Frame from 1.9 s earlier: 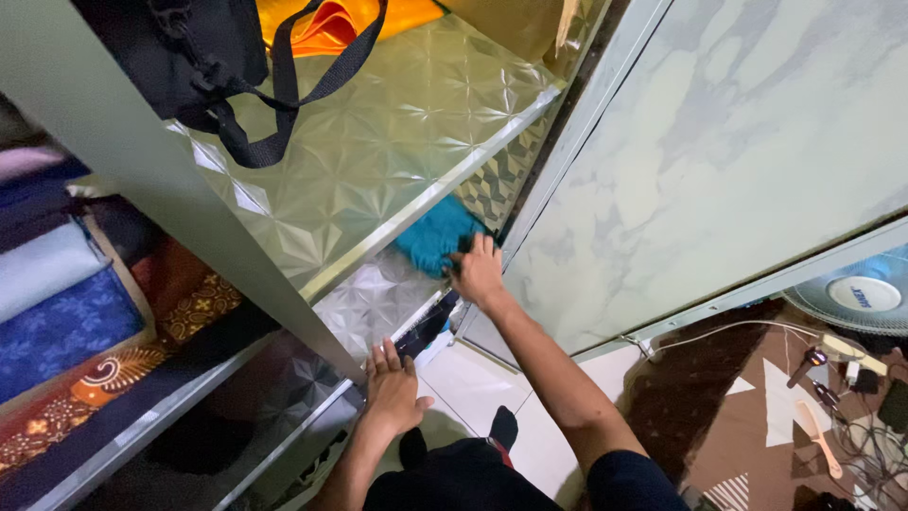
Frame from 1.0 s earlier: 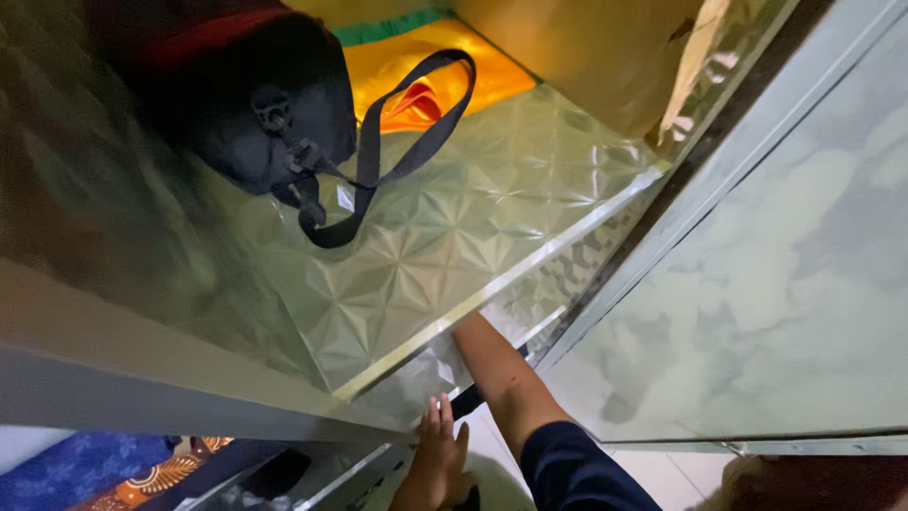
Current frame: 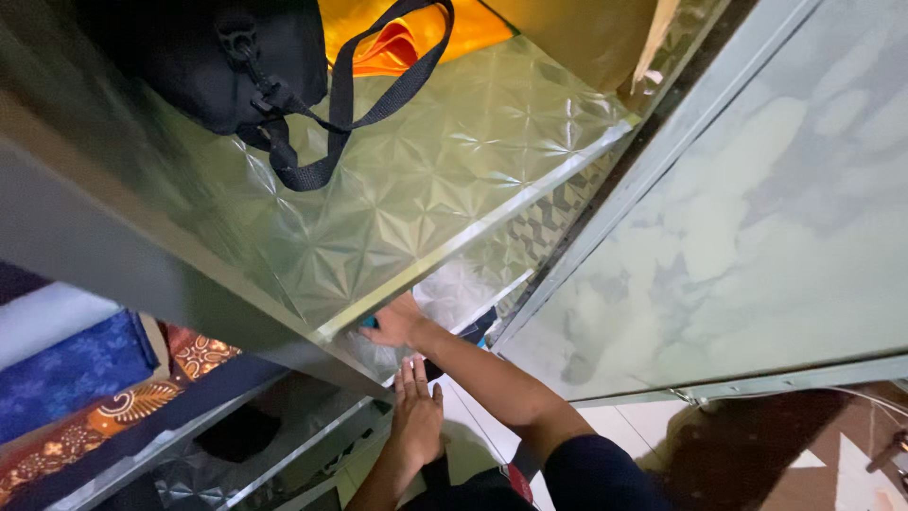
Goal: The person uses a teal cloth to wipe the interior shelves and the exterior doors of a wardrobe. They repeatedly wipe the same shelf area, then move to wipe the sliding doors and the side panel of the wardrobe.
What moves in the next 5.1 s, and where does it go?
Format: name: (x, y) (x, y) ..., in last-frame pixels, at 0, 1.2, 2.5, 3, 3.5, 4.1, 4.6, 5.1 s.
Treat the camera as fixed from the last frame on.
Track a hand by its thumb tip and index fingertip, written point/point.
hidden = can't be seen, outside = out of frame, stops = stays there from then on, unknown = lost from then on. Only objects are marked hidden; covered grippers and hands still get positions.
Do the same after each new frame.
teal cloth: (370, 322) (416, 307) (393, 332) (420, 308) (478, 262) (495, 240) (507, 225) (511, 217)
left hand: (435, 431)/(430, 385) (452, 444)/(435, 383) (471, 432)/(458, 401) (475, 402)/(457, 366) (494, 289)/(473, 268) (493, 203)/(473, 192) (504, 211)/(480, 200) (509, 203)/(484, 187)
right hand: (367, 330)/(356, 306) (434, 360)/(415, 330) (435, 397)/(416, 379) (434, 380)/(423, 349) (491, 326)/(489, 304) (583, 384)/(580, 373) (592, 403)/(586, 390) (562, 372)/(553, 356)

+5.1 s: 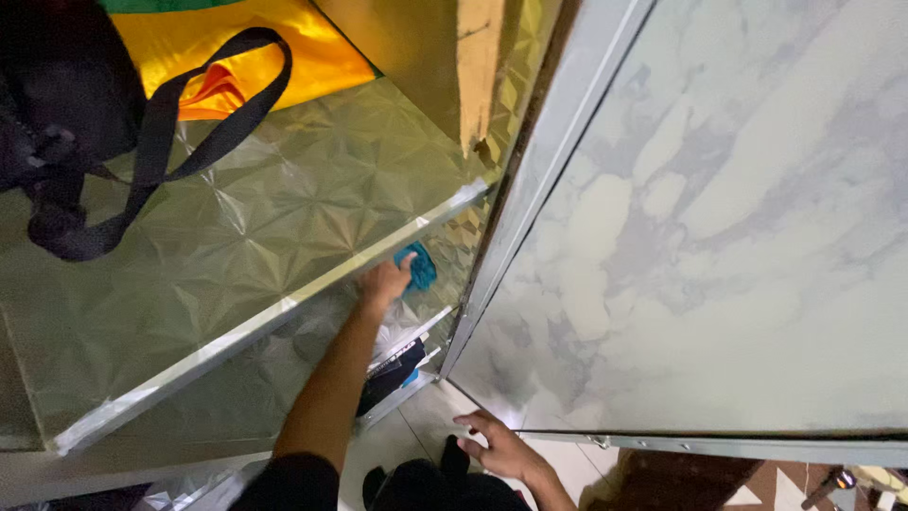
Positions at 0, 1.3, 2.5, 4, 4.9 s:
teal cloth: (417, 265) (404, 284) (361, 315) hidden (361, 307)
left hand: (411, 252)/(389, 233) (408, 276)/(381, 265) (354, 368)/(330, 336) (346, 444)/(314, 386) (324, 504)/(308, 450)
right hand: (457, 443)/(453, 422) (480, 458)/(477, 438) (358, 391)/(367, 331) (270, 321)/(275, 295) (344, 356)/(342, 326)

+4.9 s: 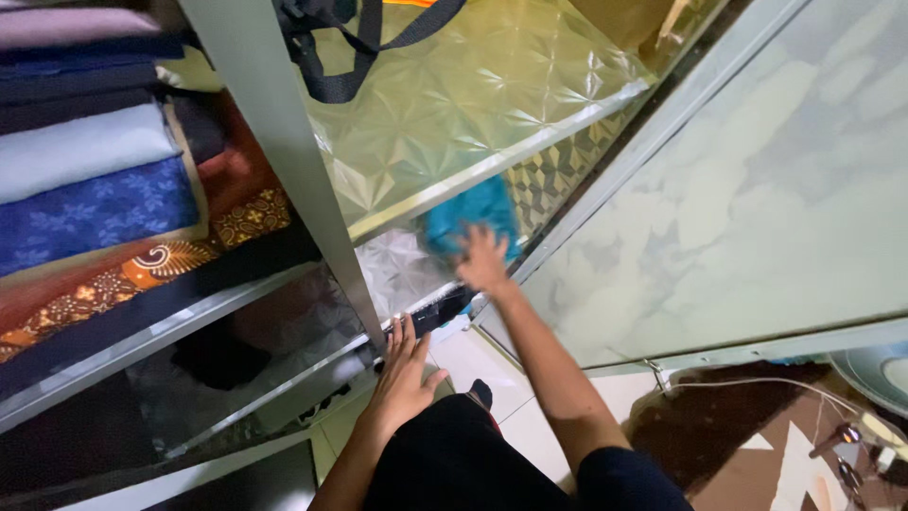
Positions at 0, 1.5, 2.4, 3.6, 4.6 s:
teal cloth: (468, 217) (394, 265) (395, 268) hidden (473, 223)
left hand: (445, 372)/(427, 330) (452, 397)/(453, 357) (448, 375)/(428, 328) (439, 372)/(423, 328) (430, 375)/(425, 332)
right hand: (450, 259)/(447, 233) (402, 334)/(387, 308) (393, 313)/(374, 294) (451, 212)/(453, 187) (463, 253)/(461, 230)

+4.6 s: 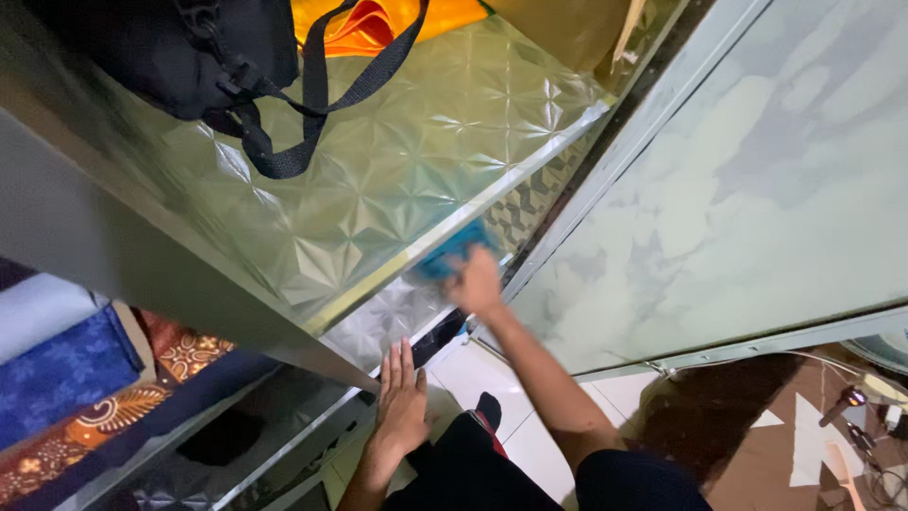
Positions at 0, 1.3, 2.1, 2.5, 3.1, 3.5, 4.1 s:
teal cloth: (454, 248) hidden (474, 244) (378, 309) hidden hidden (394, 296)
left hand: (427, 413)/(417, 368) (433, 400)/(416, 356) (449, 388)/(424, 351) (457, 401)/(449, 379) (438, 417)/(415, 379) (431, 430)/(406, 391) (472, 361)/(445, 321)
right hand: (448, 281)/(443, 258) (389, 206)/(390, 185) (468, 293)/(469, 269) (392, 367)/(371, 351) (355, 223)/(352, 207) (406, 219)/(412, 203) (415, 349)/(419, 316)

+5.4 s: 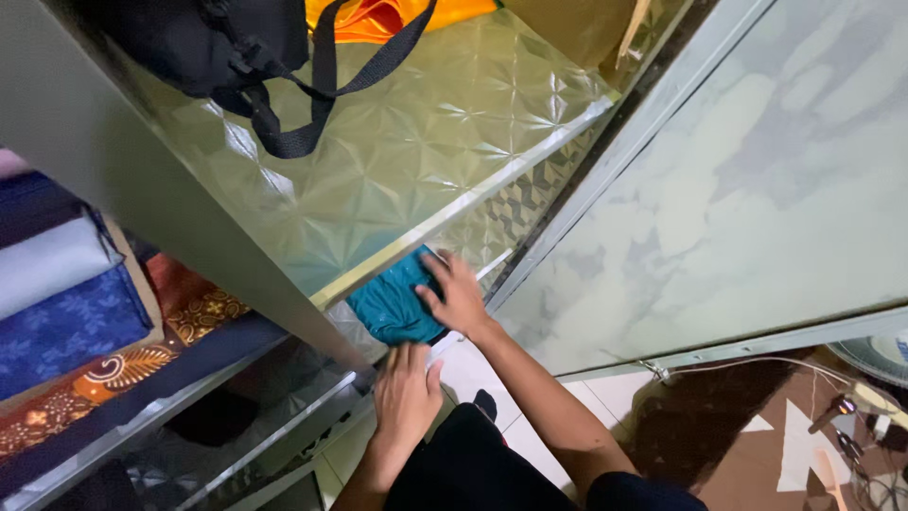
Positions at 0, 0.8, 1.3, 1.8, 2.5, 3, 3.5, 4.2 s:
teal cloth: (393, 301) (390, 290) (380, 300) (395, 299) (414, 293) (456, 260) (480, 246) (389, 309)
left hand: (440, 369)/(425, 357) (434, 344)/(408, 309) (437, 355)/(421, 311) (441, 367)/(422, 310) (444, 405)/(425, 361) (437, 402)/(413, 361) (430, 411)/(408, 376) (415, 434)/(401, 403)
right hand: (419, 289)/(426, 258) (422, 283)/(435, 275) (375, 252)/(372, 241) (408, 247)/(405, 236) (383, 344)/(362, 307) (410, 288)/(425, 244) (448, 265)/(458, 231) (393, 353)/(354, 341)

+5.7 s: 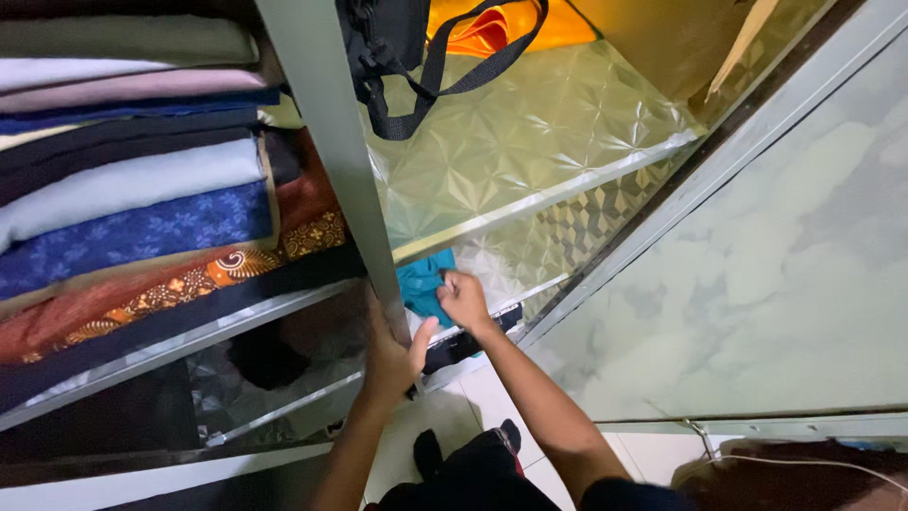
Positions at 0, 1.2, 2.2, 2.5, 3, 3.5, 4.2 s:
teal cloth: (423, 284) (408, 277) (443, 202) (567, 80) (470, 128) (567, 101) (661, 158)
left hand: (430, 322)/(375, 277) (419, 329)/(375, 285) (415, 332)/(375, 285) (409, 333)/(372, 286) (412, 334)/(376, 289) (413, 333)/(377, 291) (420, 334)/(382, 288)
right hand: (442, 288)/(449, 290) (392, 227)/(375, 230) (454, 269)/(425, 210) (558, 113)/(571, 73) (483, 188)/(479, 139) (564, 151)/(578, 96) (614, 230)/(646, 178)

